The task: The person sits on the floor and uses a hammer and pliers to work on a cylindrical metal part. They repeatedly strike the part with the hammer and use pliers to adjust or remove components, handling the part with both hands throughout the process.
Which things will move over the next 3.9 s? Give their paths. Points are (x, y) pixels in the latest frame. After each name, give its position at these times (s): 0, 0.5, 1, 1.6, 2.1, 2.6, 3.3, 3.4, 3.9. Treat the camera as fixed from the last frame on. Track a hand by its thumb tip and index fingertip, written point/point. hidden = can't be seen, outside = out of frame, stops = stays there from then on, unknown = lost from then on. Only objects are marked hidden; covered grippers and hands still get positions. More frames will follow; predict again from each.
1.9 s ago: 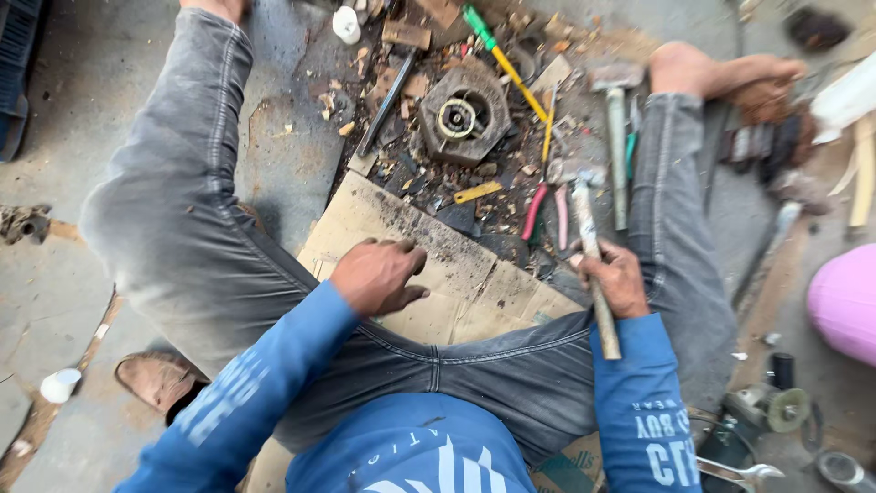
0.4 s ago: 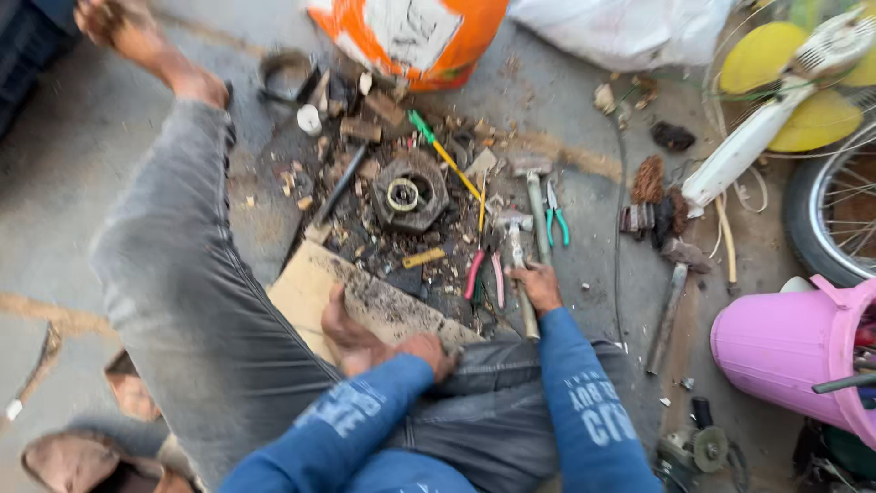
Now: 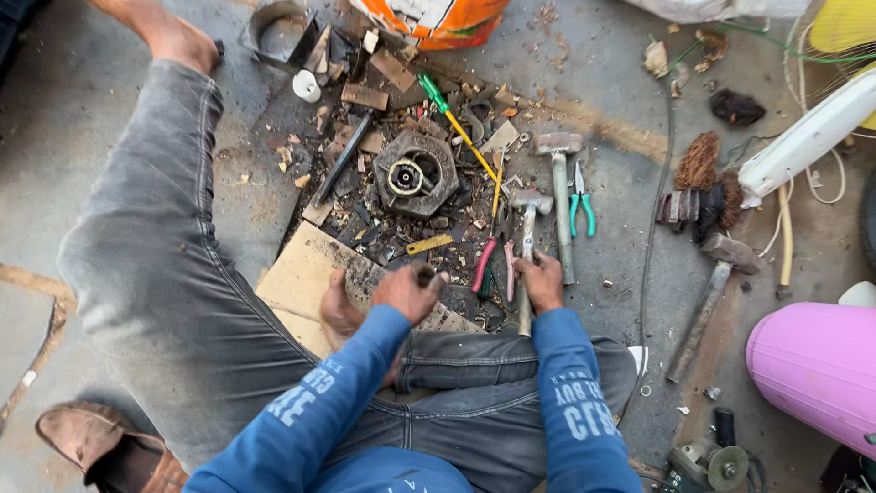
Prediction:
right hand: (512, 254)/(513, 250) (511, 262)/(528, 255) (511, 264)/(533, 257) (512, 265)/(532, 261) (510, 269)/(532, 263) (512, 274)/(536, 263) (511, 271)/(539, 257) stops

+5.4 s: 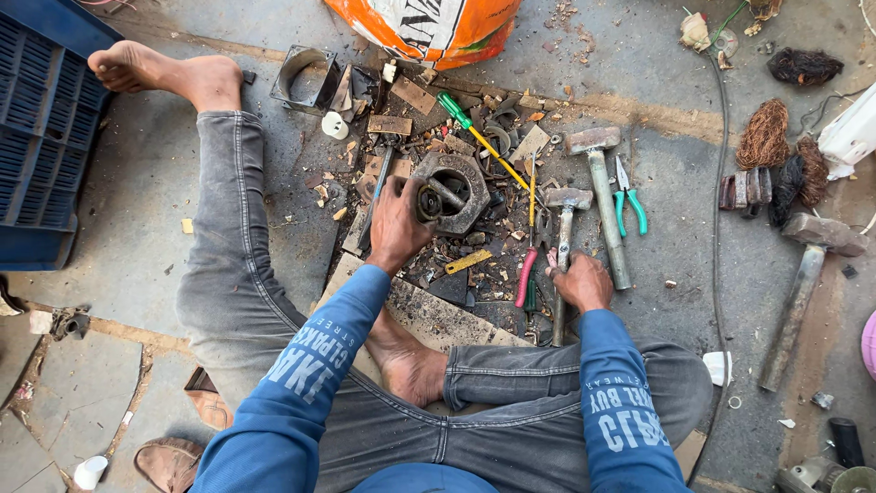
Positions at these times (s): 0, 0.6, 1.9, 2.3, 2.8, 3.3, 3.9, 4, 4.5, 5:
small hammer with metal handle: (565, 241) (564, 241) (562, 243) (568, 245) (459, 227) (592, 168) (522, 187) (551, 158) (467, 204) (493, 220)
left hand: (434, 225)/(422, 179) (444, 221)/(438, 179) (447, 229)/(435, 163) (425, 239)/(388, 191) (360, 210)/(342, 199) (352, 204)/(344, 193) (347, 206)/(339, 195) (348, 205)/(340, 195) (346, 210)/(338, 197) (347, 213)/(341, 197)
right hand: (546, 269)/(568, 264) (545, 269)/(566, 267) (548, 260)/(563, 266) (554, 266)/(556, 257) (473, 269)/(474, 226) (535, 252)/(549, 213) (523, 251)/(544, 209) (529, 251)/(551, 212) (488, 263)/(496, 226) (507, 259)/(512, 223)

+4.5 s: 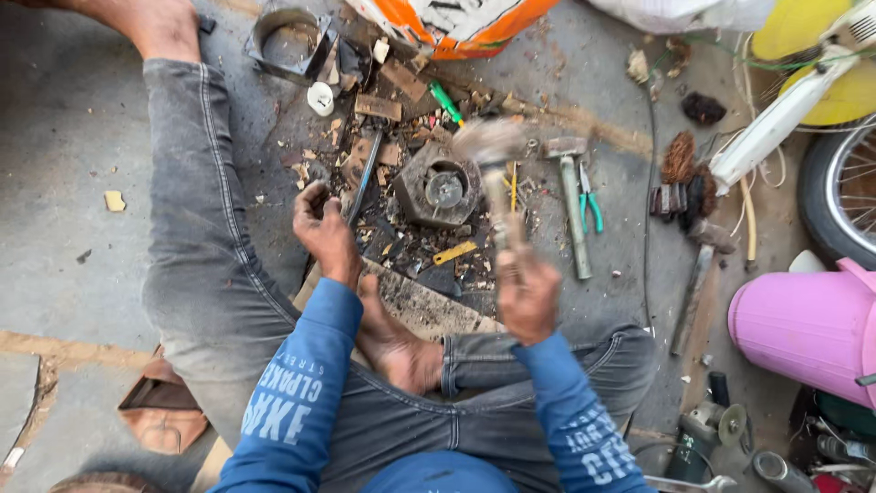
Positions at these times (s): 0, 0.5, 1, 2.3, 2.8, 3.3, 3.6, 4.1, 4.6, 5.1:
small hammer with metal handle: (500, 199) (502, 214) (462, 215) (538, 246) stops
cylindrical metal part with brass-coloured ring: (445, 189) (445, 189) (445, 189) (452, 189) (450, 230) (443, 259) (446, 250) (439, 252) (436, 254) (432, 254)
left hand: (333, 195)/(324, 180) (332, 197)/(327, 179) (335, 198)/(331, 179) (449, 210)/(445, 159) (418, 206)/(453, 199) (423, 238)/(444, 225) (415, 225)/(446, 221) (405, 224)/(443, 222) (424, 232)/(443, 221) (419, 231)/(439, 220)
right hand: (504, 255)/(515, 220) (504, 252)/(513, 218) (481, 259)/(476, 224) (529, 256)/(529, 239) (516, 265)/(527, 248) (435, 297)/(462, 241) (424, 281)/(452, 224) (421, 280)/(448, 250) (440, 262)/(450, 247) (445, 264)/(446, 256)

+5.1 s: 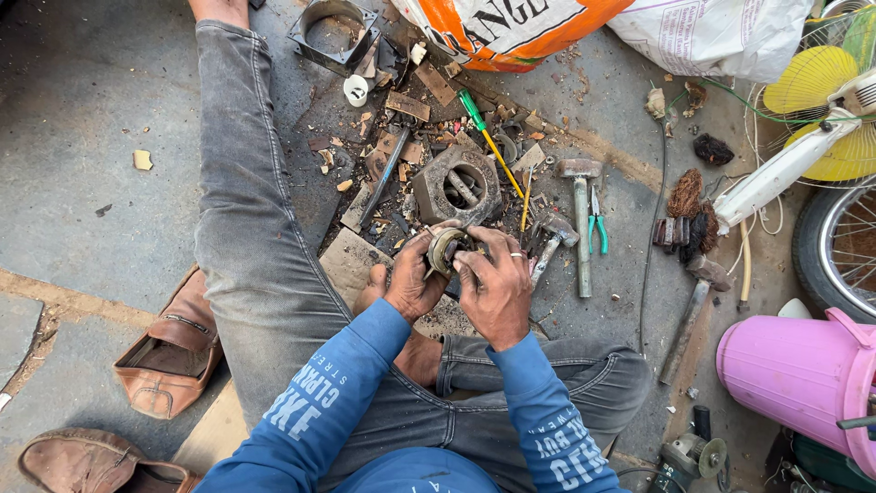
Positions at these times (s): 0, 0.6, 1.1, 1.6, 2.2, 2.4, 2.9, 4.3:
cylindrical metal part with brass-coloured ring: (449, 251) (456, 258) (465, 253) (517, 254) (476, 286) (484, 289) stops
round pronged metal end cap: hidden hidden hidden (441, 250) (422, 244) (446, 263) (644, 321) (679, 325)
left hand: (435, 230)/(455, 221) (440, 232)/(466, 230) (440, 227)/(459, 229) (426, 216)/(457, 223) (409, 213)/(425, 216) (439, 231)/(453, 236) (626, 288)/(646, 297) (664, 320)/(678, 320)
right hand: (460, 262)/(463, 255) (460, 262)/(485, 220) (447, 273)/(477, 226) (538, 260)/(518, 233) (463, 290)/(482, 258) (486, 276)/(493, 257) (669, 337)/(661, 301) (703, 315)/(714, 285)

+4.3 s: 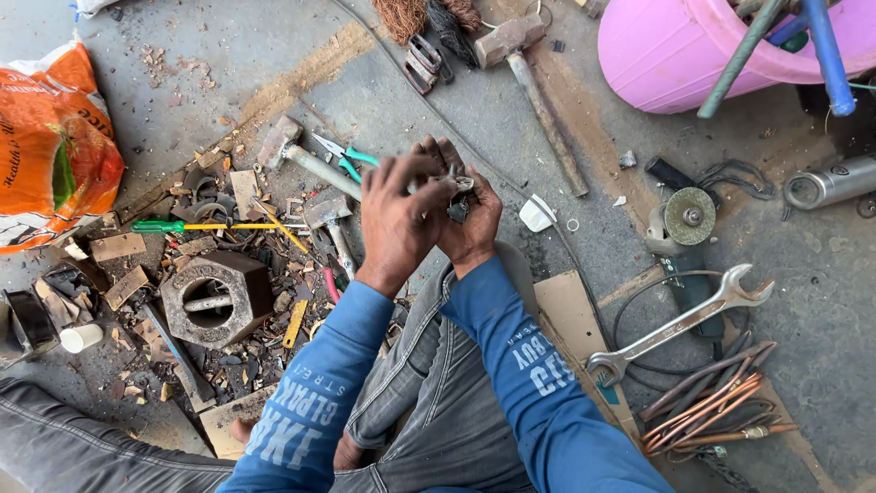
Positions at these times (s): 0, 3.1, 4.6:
right hand: (470, 151)/(436, 118) outside (334, 276)/(326, 261)

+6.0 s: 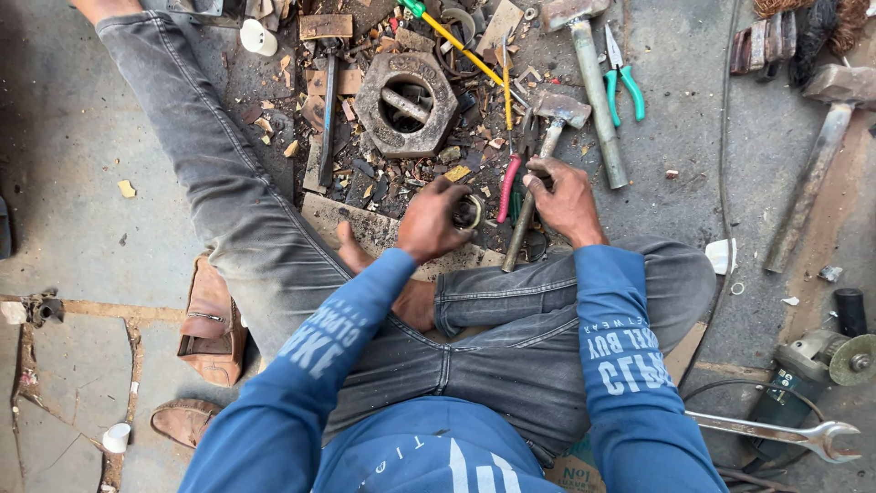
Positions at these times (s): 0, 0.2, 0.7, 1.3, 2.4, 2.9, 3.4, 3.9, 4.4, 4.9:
small hammer with metal handle: (546, 151) (546, 151) (546, 151) (546, 151) (546, 151) (546, 151) (544, 154) (550, 151) (516, 146) (480, 119)
cylindrical metal part with brass-coloured ring: (465, 211) (465, 208) (446, 197) (429, 205) (452, 250) (418, 199) (416, 134) (422, 129) (426, 121) (430, 121)
left hand: (474, 235)/(468, 189) (470, 239)/(462, 185) (427, 218)/(443, 159) (378, 177)/(448, 166) (443, 217)/(455, 209) (396, 177)/(415, 164) (429, 154)/(408, 111) (444, 143)/(423, 93) (459, 139)/(421, 90) (462, 138)/(428, 90)
right hand: (525, 178)/(529, 159) (524, 178)/(529, 162) (525, 177)/(529, 160) (522, 180)/(527, 163) (448, 275)/(456, 216) (468, 229)/(499, 156) (518, 178)/(544, 165) (534, 160)/(533, 154) (507, 178)/(520, 141) (507, 167)/(486, 119)

